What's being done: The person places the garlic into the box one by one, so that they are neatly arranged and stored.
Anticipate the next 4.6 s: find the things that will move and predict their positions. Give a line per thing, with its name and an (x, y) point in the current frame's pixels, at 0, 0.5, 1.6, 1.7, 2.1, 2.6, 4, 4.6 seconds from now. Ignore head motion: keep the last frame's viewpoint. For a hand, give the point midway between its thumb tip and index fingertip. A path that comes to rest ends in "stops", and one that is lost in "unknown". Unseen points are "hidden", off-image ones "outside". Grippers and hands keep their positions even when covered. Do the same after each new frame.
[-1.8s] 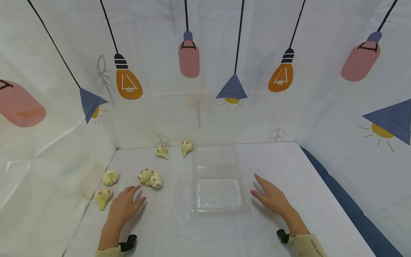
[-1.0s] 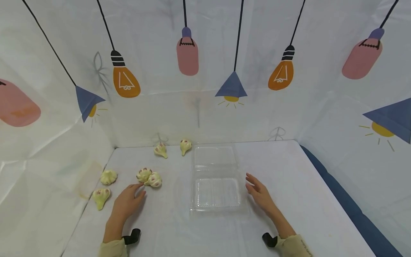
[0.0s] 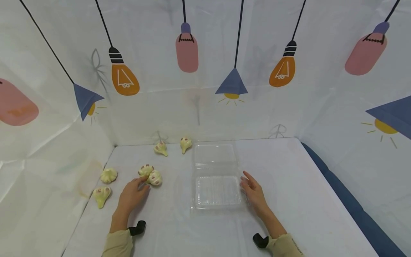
white garlic bulb: (155, 178) (154, 178) (160, 177) (161, 178) (165, 181) (174, 177) (204, 173) (213, 173)
left hand: (146, 184) (146, 183) (150, 182) (151, 182) (160, 178) (169, 174) (205, 170) (214, 169)

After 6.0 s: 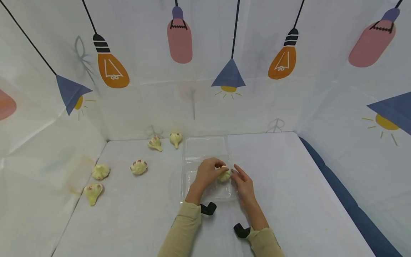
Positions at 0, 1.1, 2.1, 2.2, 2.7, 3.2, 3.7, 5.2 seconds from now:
left hand: (227, 169) (229, 167) (224, 168) (222, 169) (211, 168) (191, 164) (167, 160) (135, 155)

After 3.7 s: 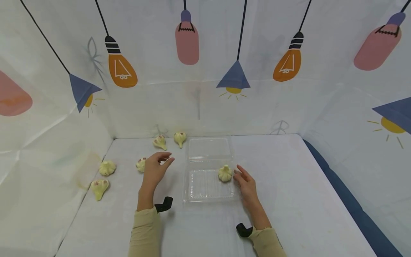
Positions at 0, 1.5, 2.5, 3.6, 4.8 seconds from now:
white garlic bulb: (141, 165) (141, 165) (146, 167) (156, 178) (165, 183)
left hand: (171, 158) (141, 153) (145, 163) (153, 173) (164, 180)

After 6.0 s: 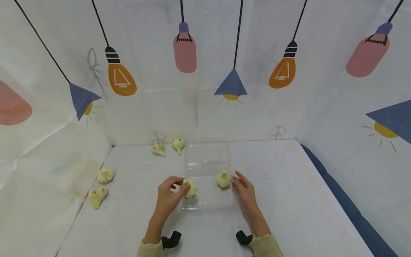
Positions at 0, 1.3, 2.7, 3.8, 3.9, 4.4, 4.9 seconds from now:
white garlic bulb: (189, 189) (213, 191) (224, 195) stops
left hand: (188, 186) (214, 187) (226, 190) stops

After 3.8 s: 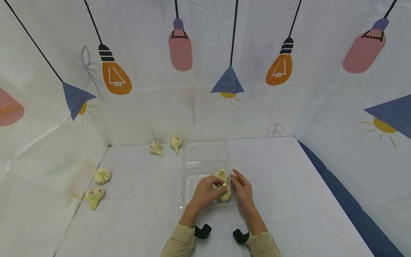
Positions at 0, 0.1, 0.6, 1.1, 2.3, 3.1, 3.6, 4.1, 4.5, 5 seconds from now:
left hand: (227, 190) (227, 190) (227, 190) (226, 191) (226, 190) (226, 190) (222, 188) (213, 187) (202, 185) (181, 182)

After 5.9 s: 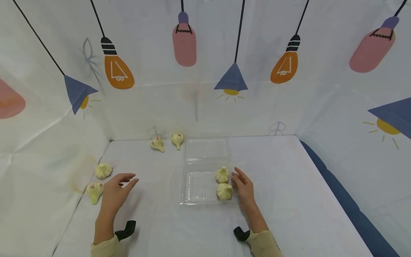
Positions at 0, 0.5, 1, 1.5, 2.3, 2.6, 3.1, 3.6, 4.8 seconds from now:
white garlic bulb: (103, 171) (103, 171) (103, 171) (103, 171) (105, 170) (105, 169) (113, 165) (120, 165) (149, 165)
left hand: (134, 179) (114, 176) (100, 170) (100, 165) (99, 168) (101, 166) (106, 160) (113, 159) (143, 159)

